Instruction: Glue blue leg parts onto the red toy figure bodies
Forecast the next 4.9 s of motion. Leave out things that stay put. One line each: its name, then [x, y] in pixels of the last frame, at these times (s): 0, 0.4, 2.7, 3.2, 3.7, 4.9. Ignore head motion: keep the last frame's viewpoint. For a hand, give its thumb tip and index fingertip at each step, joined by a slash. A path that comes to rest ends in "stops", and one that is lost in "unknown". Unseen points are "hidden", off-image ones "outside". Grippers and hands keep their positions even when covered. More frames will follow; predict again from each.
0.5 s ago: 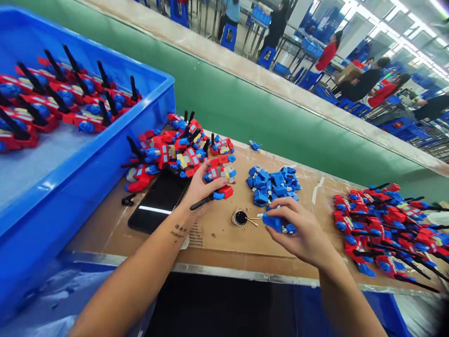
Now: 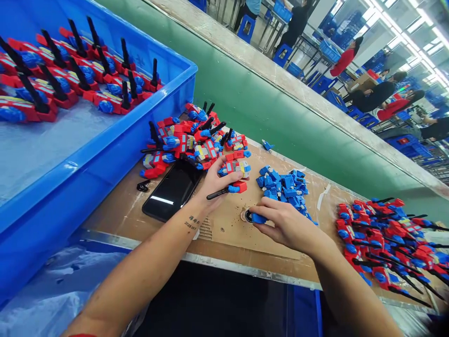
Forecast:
red toy figure body: [234, 174] [235, 174] [347, 247] [352, 254] [343, 248] [343, 248]
blue leg part: [258, 218] [265, 210] [365, 271] [377, 284] [353, 267] [353, 267]
red toy figure body: [236, 142] [236, 142] [236, 142] [236, 142] [239, 143] [237, 191]
right hand: [256, 222]/[249, 217] [262, 215]/[259, 202] [359, 271]/[355, 265] [352, 259]/[354, 253] [345, 252]/[345, 248] [302, 217]/[300, 204]

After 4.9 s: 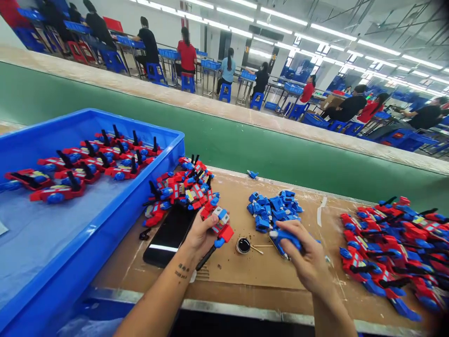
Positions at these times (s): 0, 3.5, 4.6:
red toy figure body: hidden [209, 175] [214, 234]
left hand: [217, 217]/[218, 209] [216, 179]/[210, 168] [205, 233]/[203, 239]
right hand: [281, 235]/[276, 223] [334, 242]/[326, 233] [312, 217]/[316, 201]

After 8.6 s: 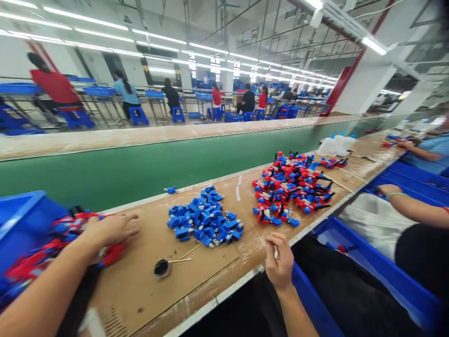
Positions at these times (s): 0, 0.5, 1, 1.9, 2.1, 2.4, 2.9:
red toy figure body: hidden hidden [100, 236] [105, 302] [114, 299] [62, 336] [108, 316]
blue leg part: hidden hidden [230, 210] [149, 261] [153, 254] [160, 251] [139, 282]
right hand: [269, 243]/[266, 240] [228, 219]/[232, 215] [225, 209]/[227, 201] [151, 264]/[143, 260] [153, 261]/[149, 252] [159, 256]/[161, 241] [139, 290]/[133, 270]

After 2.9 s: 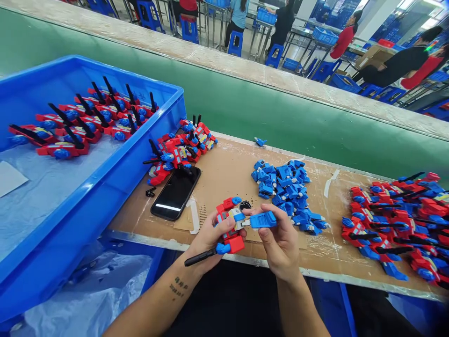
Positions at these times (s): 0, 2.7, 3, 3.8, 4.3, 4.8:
red toy figure body: [205, 138] [209, 139] [208, 138] [233, 162] [220, 159] [221, 161]
blue leg part: hidden hidden hidden [280, 166] [250, 208] [268, 185]
left hand: [236, 218]/[240, 211] [214, 141]/[207, 134] [213, 143]/[209, 132] [234, 153]/[236, 147] [220, 153]/[219, 146] [223, 156]/[224, 147]
right hand: [260, 226]/[260, 208] [359, 247]/[355, 242] [319, 177]/[309, 174] [275, 174]/[270, 165] [246, 209]/[247, 204] [259, 183]/[265, 177]

